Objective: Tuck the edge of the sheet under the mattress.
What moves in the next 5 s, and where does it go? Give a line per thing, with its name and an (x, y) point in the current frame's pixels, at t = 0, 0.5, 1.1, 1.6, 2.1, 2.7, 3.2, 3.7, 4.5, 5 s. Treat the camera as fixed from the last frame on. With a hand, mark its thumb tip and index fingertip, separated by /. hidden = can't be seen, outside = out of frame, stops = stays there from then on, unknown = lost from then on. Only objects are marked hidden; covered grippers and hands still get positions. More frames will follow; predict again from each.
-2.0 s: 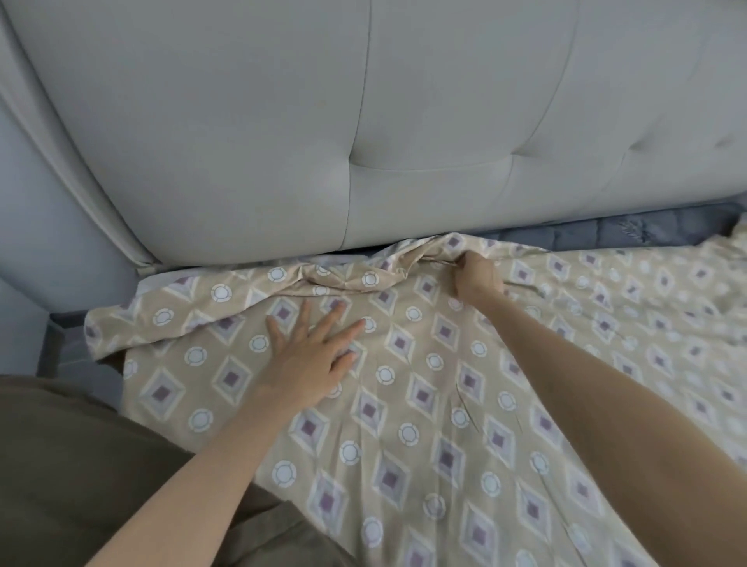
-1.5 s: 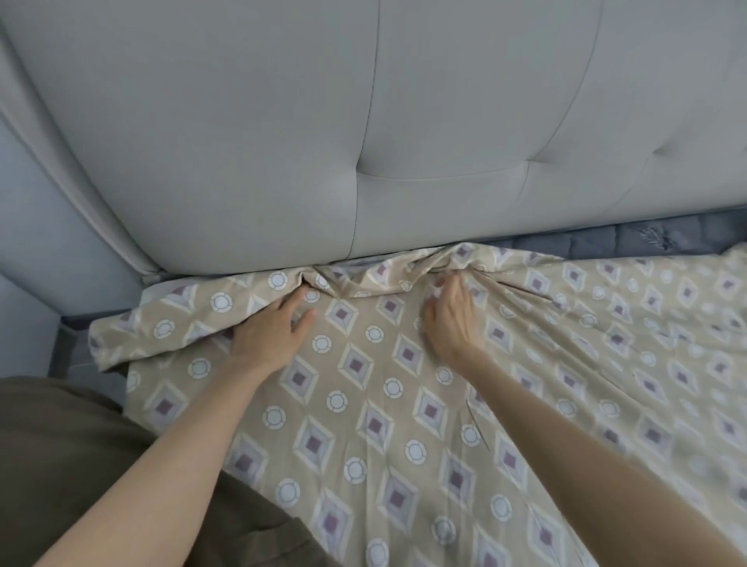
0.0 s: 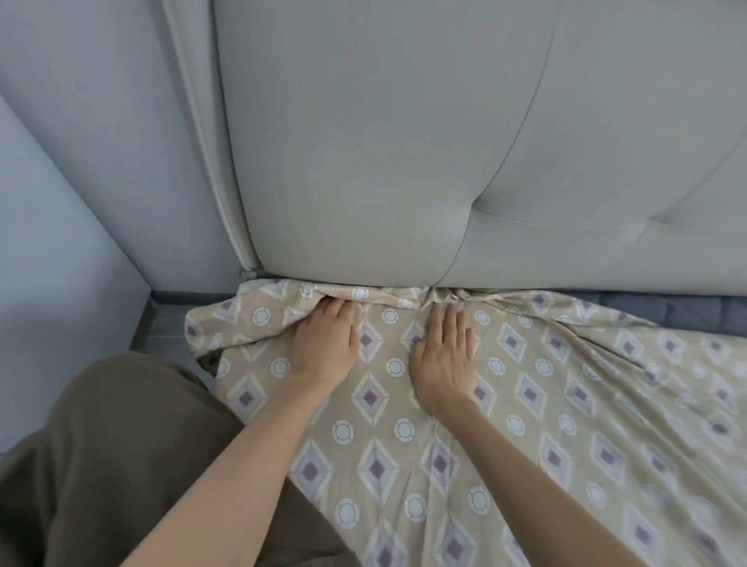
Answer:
beige diamond-patterned bed sheet: (496, 427) (490, 415) (484, 410) (482, 413) (472, 403) (466, 409) (461, 404) (453, 405) stops
left hand: (350, 320)/(352, 294) (352, 316)/(359, 287) (337, 317)/(333, 322) (299, 316)/(287, 320) (299, 308)/(292, 314) (295, 325)/(289, 302) (293, 316)/(286, 299) (285, 320)/(276, 299) (275, 315)/(268, 291) (265, 317)/(249, 291)
right hand: (423, 335)/(442, 301) (415, 314)/(423, 287) (406, 304)/(411, 296) (389, 320)/(396, 286) (368, 309)/(386, 289) (358, 314)/(365, 288) (355, 301)/(364, 301) (350, 320)/(349, 286) (324, 292)/(340, 299) (314, 323)/(319, 285)

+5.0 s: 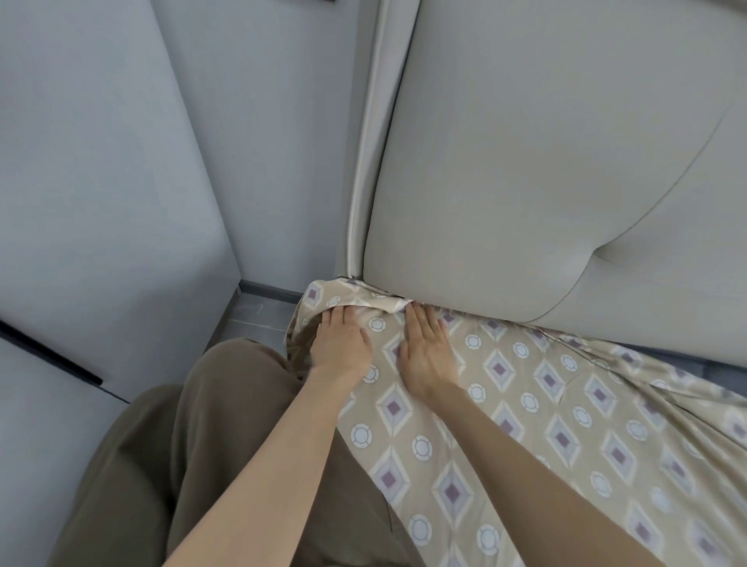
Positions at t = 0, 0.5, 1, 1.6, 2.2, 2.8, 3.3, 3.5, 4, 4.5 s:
beige diamond-patterned bed sheet: (537, 444) (532, 440) (525, 440) (515, 438) (520, 438) (525, 438) (526, 439) (522, 438) (531, 436) (522, 436)
left hand: (359, 323)/(346, 296) (353, 300)/(350, 303) (354, 292)/(355, 311) (338, 316)/(355, 282) (345, 310)/(352, 298) (339, 303)/(362, 276) (346, 311)/(365, 281) (349, 309)/(365, 279) (335, 307)/(359, 290) (337, 289)/(332, 298)
right hand: (404, 337)/(410, 302) (405, 320)/(403, 309) (410, 323)/(402, 304) (383, 325)/(376, 284) (382, 323)/(373, 280) (396, 325)/(391, 289) (392, 326)/(386, 285) (388, 321)/(386, 286) (390, 324)/(388, 286) (393, 318)/(388, 296)

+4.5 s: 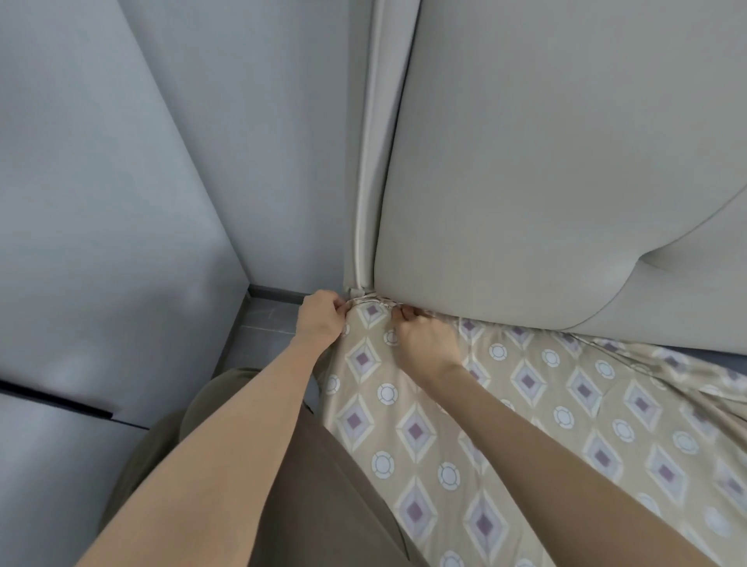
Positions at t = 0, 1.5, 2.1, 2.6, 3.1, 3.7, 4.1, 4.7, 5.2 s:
beige diamond-patterned bed sheet: (558, 456) (565, 467) (563, 465) (565, 462) (561, 457) (567, 460) (631, 516) (695, 554) (713, 523)
left hand: (348, 300)/(343, 309) (369, 326)/(386, 296) (367, 331)/(384, 292) (356, 340)/(364, 315) (355, 323)/(366, 312) (350, 332)/(360, 315) (399, 353)/(414, 325) (589, 441)/(606, 410) (646, 439)/(660, 391)
right hand: (409, 330)/(402, 306) (415, 333)/(416, 297) (417, 335)/(416, 303) (398, 338)/(384, 294) (395, 316)/(382, 294) (408, 343)/(386, 303) (525, 383)/(495, 350) (661, 406)/(672, 383) outside

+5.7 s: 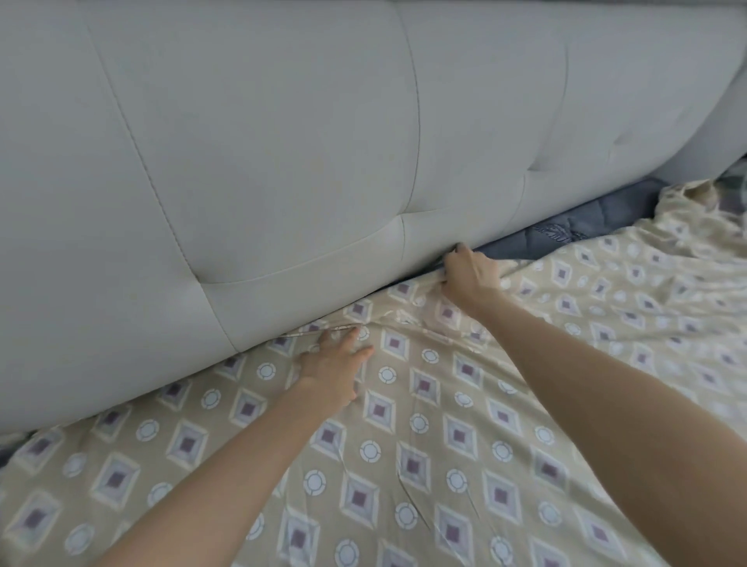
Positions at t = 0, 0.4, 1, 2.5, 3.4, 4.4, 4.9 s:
left hand: (354, 387)/(371, 341) (380, 371)/(388, 336) (385, 362)/(388, 324) (364, 352)/(363, 316) (384, 332)/(347, 307) (361, 336)/(336, 299) (369, 344)/(333, 298)
right hand: (452, 275)/(452, 268) (461, 284)/(475, 268) (463, 256)/(475, 259) (411, 286)/(394, 286) (402, 293)/(398, 285) (380, 310)/(378, 293) (376, 303)/(376, 294)

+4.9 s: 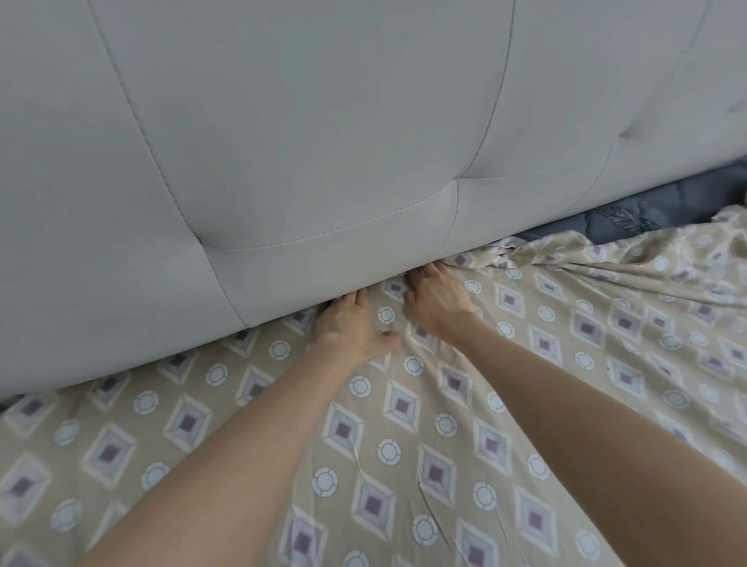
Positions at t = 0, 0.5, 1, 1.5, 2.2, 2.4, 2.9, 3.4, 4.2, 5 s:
beige diamond-patterned bed sheet: (446, 415) (446, 415) (446, 416) (449, 417) (512, 408) (511, 391) (508, 375) stops
left hand: (397, 329)/(359, 273) (384, 333)/(356, 277) (373, 334)/(332, 282) (374, 330)/(336, 284) (462, 310)/(458, 273) (479, 296)/(465, 257) (490, 284)/(460, 243) stops
right hand: (407, 283)/(407, 272) (404, 290)/(399, 273) (391, 303)/(382, 268) (390, 299)/(378, 274) (531, 284)/(533, 268) (529, 272)/(529, 265) (526, 248)/(525, 252) (527, 252)/(522, 245) (515, 254)/(506, 241) (499, 243)/(502, 242)

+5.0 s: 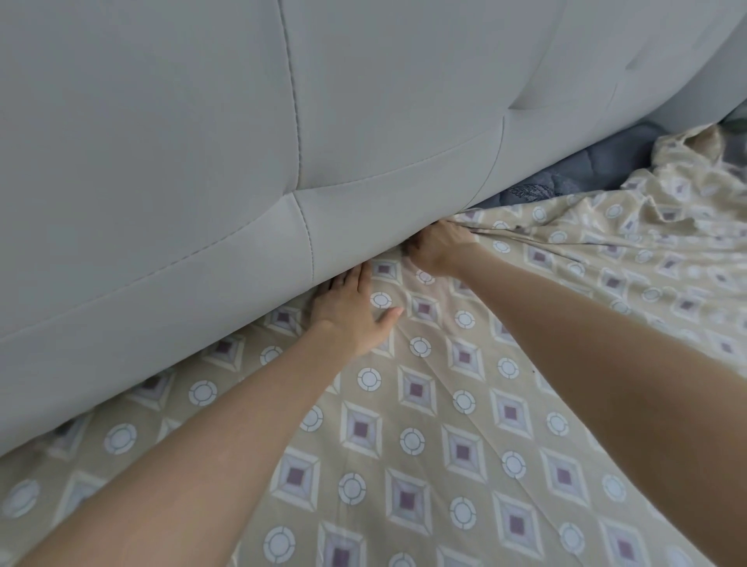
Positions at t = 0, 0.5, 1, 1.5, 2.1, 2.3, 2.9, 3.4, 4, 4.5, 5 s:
beige diamond-patterned bed sheet: (434, 392) (439, 400) (434, 401) (433, 416) (419, 417) (405, 437) (376, 457) (338, 489) (333, 480) (323, 501) (311, 512)
left hand: (397, 303)/(364, 252) (377, 323)/(343, 266) (378, 326)/(343, 269) (344, 350)/(315, 286) (332, 351)/(308, 290) (291, 373)/(270, 312) (225, 405)/(203, 343) (139, 433)/(108, 374) (169, 406)/(128, 383) (37, 475)/(36, 415) (7, 497)/(12, 427)
right hand: (408, 242)/(415, 239) (394, 276)/(381, 243) (375, 272)/(382, 274) (369, 289)/(352, 256) (360, 287)/(342, 261) (345, 306)/(319, 269) (313, 322)/(300, 285) (220, 380)/(167, 343) (192, 383)/(198, 357) (192, 424)/(139, 373) (144, 416)/(140, 375)

